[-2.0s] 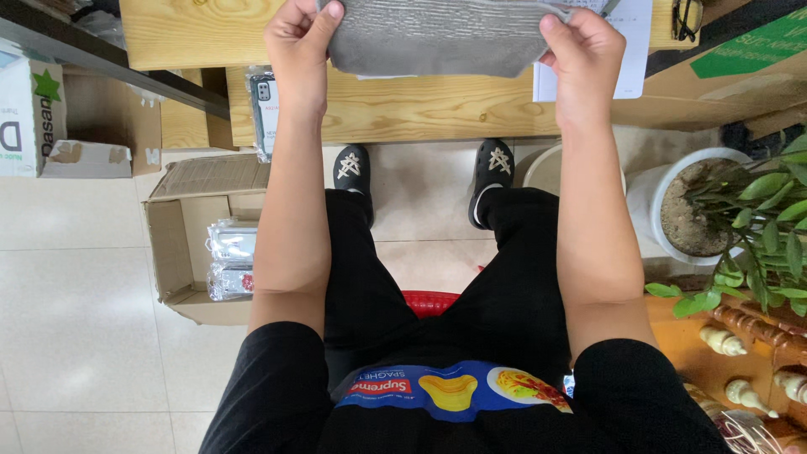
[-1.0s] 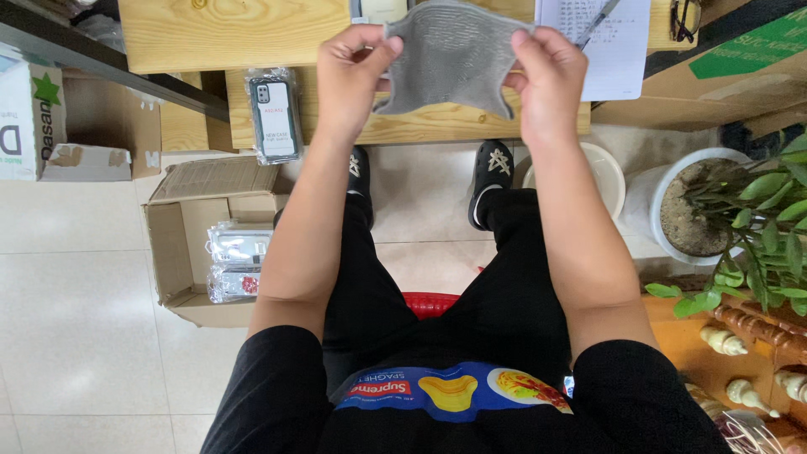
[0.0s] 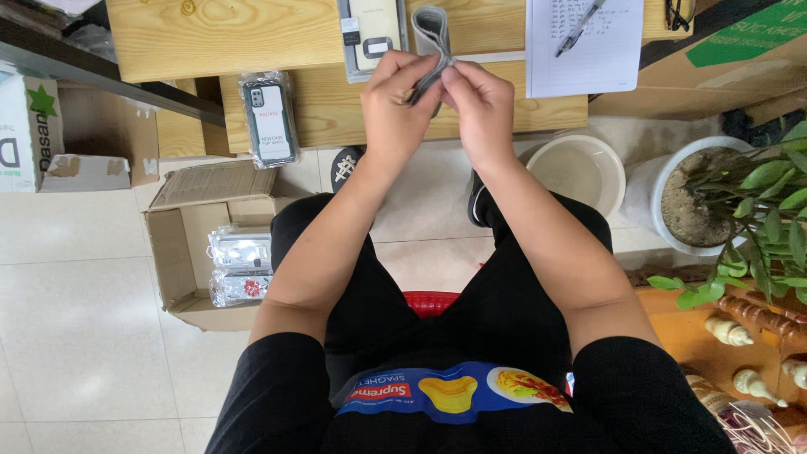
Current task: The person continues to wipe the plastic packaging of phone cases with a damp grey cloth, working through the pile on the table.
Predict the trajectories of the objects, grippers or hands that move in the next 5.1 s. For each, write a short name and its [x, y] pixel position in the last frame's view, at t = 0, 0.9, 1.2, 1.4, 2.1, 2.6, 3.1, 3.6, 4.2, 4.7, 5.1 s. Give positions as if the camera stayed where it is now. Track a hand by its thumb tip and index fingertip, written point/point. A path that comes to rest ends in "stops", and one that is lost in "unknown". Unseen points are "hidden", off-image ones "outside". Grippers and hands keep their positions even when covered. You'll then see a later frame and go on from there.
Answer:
grey cloth: [431, 48] [408, 89] [429, 93] [442, 128] [405, 71] [424, 58] [476, 73] [470, 28] [494, 46] [470, 32] [471, 30]
left hand: [442, 81]/[439, 62] [377, 67]/[379, 59] [378, 96]/[405, 64] [448, 117]/[433, 110] [364, 36]/[356, 55] [432, 72]/[426, 75] [417, 83]/[417, 73] [371, 69]/[374, 67] [367, 63]/[370, 63] [360, 62]/[362, 63] [350, 51]/[328, 47]
right hand: [447, 78]/[438, 88] [451, 90]/[462, 85] [460, 79]/[475, 65] [438, 100]/[446, 62] [467, 71]/[469, 79] [444, 76]/[423, 64] [518, 55]/[484, 52] [485, 44]/[484, 55] [519, 47]/[504, 48] [481, 54]/[477, 54] [488, 71]/[486, 73]

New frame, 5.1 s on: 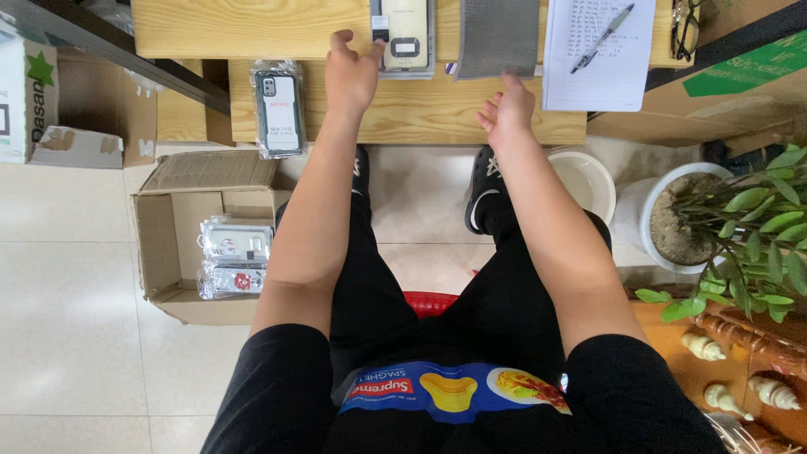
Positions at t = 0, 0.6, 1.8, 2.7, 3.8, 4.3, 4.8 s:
stack of packaged cream phone cases: [405, 28] [407, 36] [420, 39] [435, 39] [432, 37] [416, 44] [414, 37]
left hand: [379, 44]/[355, 39] [383, 77]/[387, 46] [450, 80]/[385, 16] [451, 82]/[391, 10] [460, 89]/[384, 6] [447, 80]/[370, 40] [385, 83]/[381, 56]
right hand: [507, 78]/[503, 80] [432, 67]/[428, 57] [441, 96]/[436, 64] [448, 100]/[447, 61] [446, 100]/[444, 105] [417, 125]/[441, 73] [426, 76]/[424, 71]

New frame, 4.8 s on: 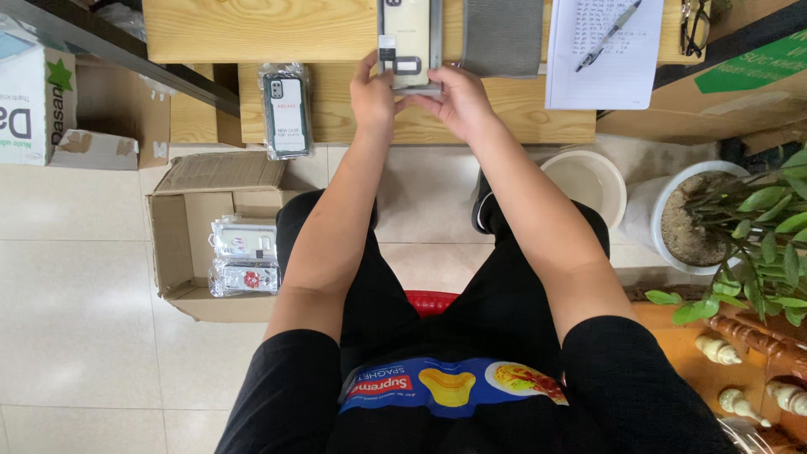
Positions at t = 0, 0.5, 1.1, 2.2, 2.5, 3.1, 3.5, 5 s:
stack of packaged cream phone cases: [410, 38] [413, 18] [384, 64] stops
lined notebook: [604, 47] [604, 47] [605, 44] [520, 134] [436, 114] [457, 90] [450, 100] [483, 93]
grey ballpoint pen: [609, 35] [617, 34] hidden [573, 250] [554, 169] [554, 121] [501, 93] [505, 169]
left hand: [387, 84]/[384, 57] [379, 62]/[367, 43] [382, 63]/[359, 68] [494, 166]/[489, 132] [441, 135]/[417, 84] [462, 157]/[462, 106] [456, 152]/[450, 105] [464, 163]/[459, 123]
right hand: [427, 76]/[426, 70] [597, 78]/[596, 33] [596, 59]/[594, 65] [589, 199]/[601, 185] [534, 131]/[538, 129] [631, 62]/[612, 68] [535, 98]/[518, 87] [473, 156]/[479, 157]

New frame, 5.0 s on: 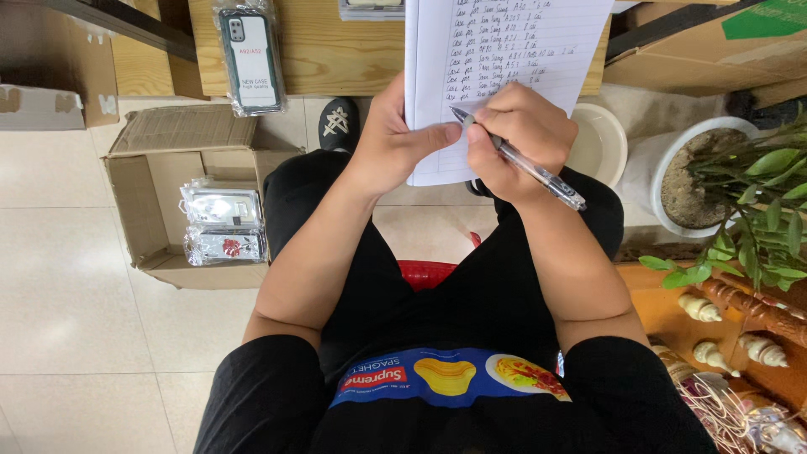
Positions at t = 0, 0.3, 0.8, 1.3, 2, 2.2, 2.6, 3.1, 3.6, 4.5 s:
grey ballpoint pen: [520, 159] [518, 155] [520, 156] [522, 155] [549, 149] [555, 151] [560, 140] [529, 148] [531, 149] [545, 148]
right hand: [474, 128]/[481, 128] [473, 124]/[477, 122] [478, 124]/[481, 123] [478, 122]/[483, 127] [506, 118]/[510, 135] [514, 123]/[514, 126] [517, 115]/[524, 123] [481, 118]/[488, 126] [487, 117]/[493, 130] [501, 113]/[509, 136]

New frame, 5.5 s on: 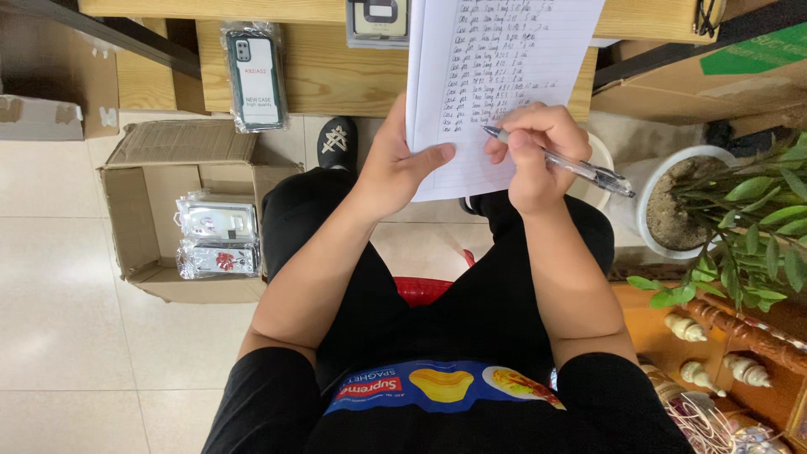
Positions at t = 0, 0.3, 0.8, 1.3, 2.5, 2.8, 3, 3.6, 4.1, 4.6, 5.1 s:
lined notebook: [497, 82] [489, 85] [493, 88] [493, 89] [495, 88] [494, 88] [493, 89] [493, 92] [493, 91] [521, 68] [513, 90]
grey ballpoint pen: [559, 160] [543, 167] [533, 171] [535, 171] [543, 170] [546, 167] [545, 171] [548, 175] [565, 167] [623, 97] [633, 122]
left hand: [449, 148]/[444, 98] [447, 143]/[436, 84] [452, 147]/[444, 95] [453, 146]/[445, 90] [451, 149]/[443, 94] [451, 148]/[443, 93] [449, 150]/[443, 97] [449, 152]/[441, 99] [451, 150]/[444, 93] [470, 141]/[471, 82] [489, 198]/[481, 145]
right hand: [517, 135]/[510, 140] [494, 138]/[509, 150] [490, 139]/[497, 145] [494, 138]/[501, 151] [501, 134]/[511, 155] [504, 135]/[514, 154] [504, 136]/[514, 155] [507, 139]/[519, 157] [521, 129]/[526, 154] [592, 60]/[587, 33] [602, 83]/[595, 52]

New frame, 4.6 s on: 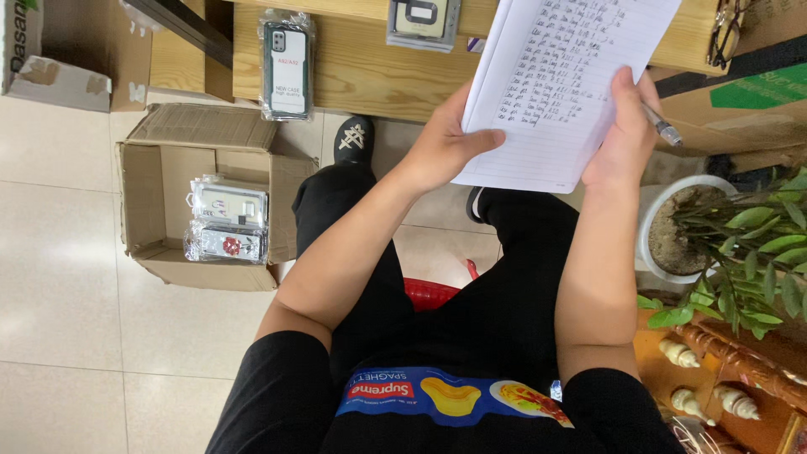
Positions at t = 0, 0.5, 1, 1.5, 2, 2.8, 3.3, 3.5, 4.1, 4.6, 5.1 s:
lined notebook: [557, 78] [548, 97] [533, 92] [524, 104] [530, 114] [529, 114] [528, 117] [529, 117] [529, 111] stops
grey ballpoint pen: [649, 115] [658, 136] [684, 168] [602, 191] [592, 194] [596, 200] [595, 201] [602, 203] [602, 200] [613, 191] [599, 198]
left hand: [503, 140]/[509, 86] [514, 196]/[510, 147] [502, 162]/[498, 123] [500, 181]/[492, 138] [505, 189]/[501, 146] [503, 193]/[497, 145] [504, 196]/[496, 147] [504, 195]/[496, 147] [500, 192]/[492, 144] stops
right hand: [624, 78]/[619, 54] [633, 97]/[627, 70] [717, 136]/[751, 99] [559, 155]/[566, 150] [560, 156]/[560, 166] [565, 162]/[562, 169] [566, 163]/[561, 166] [572, 164]/[566, 170] [573, 159]/[566, 170] [583, 152]/[581, 174] [573, 157]/[568, 169]

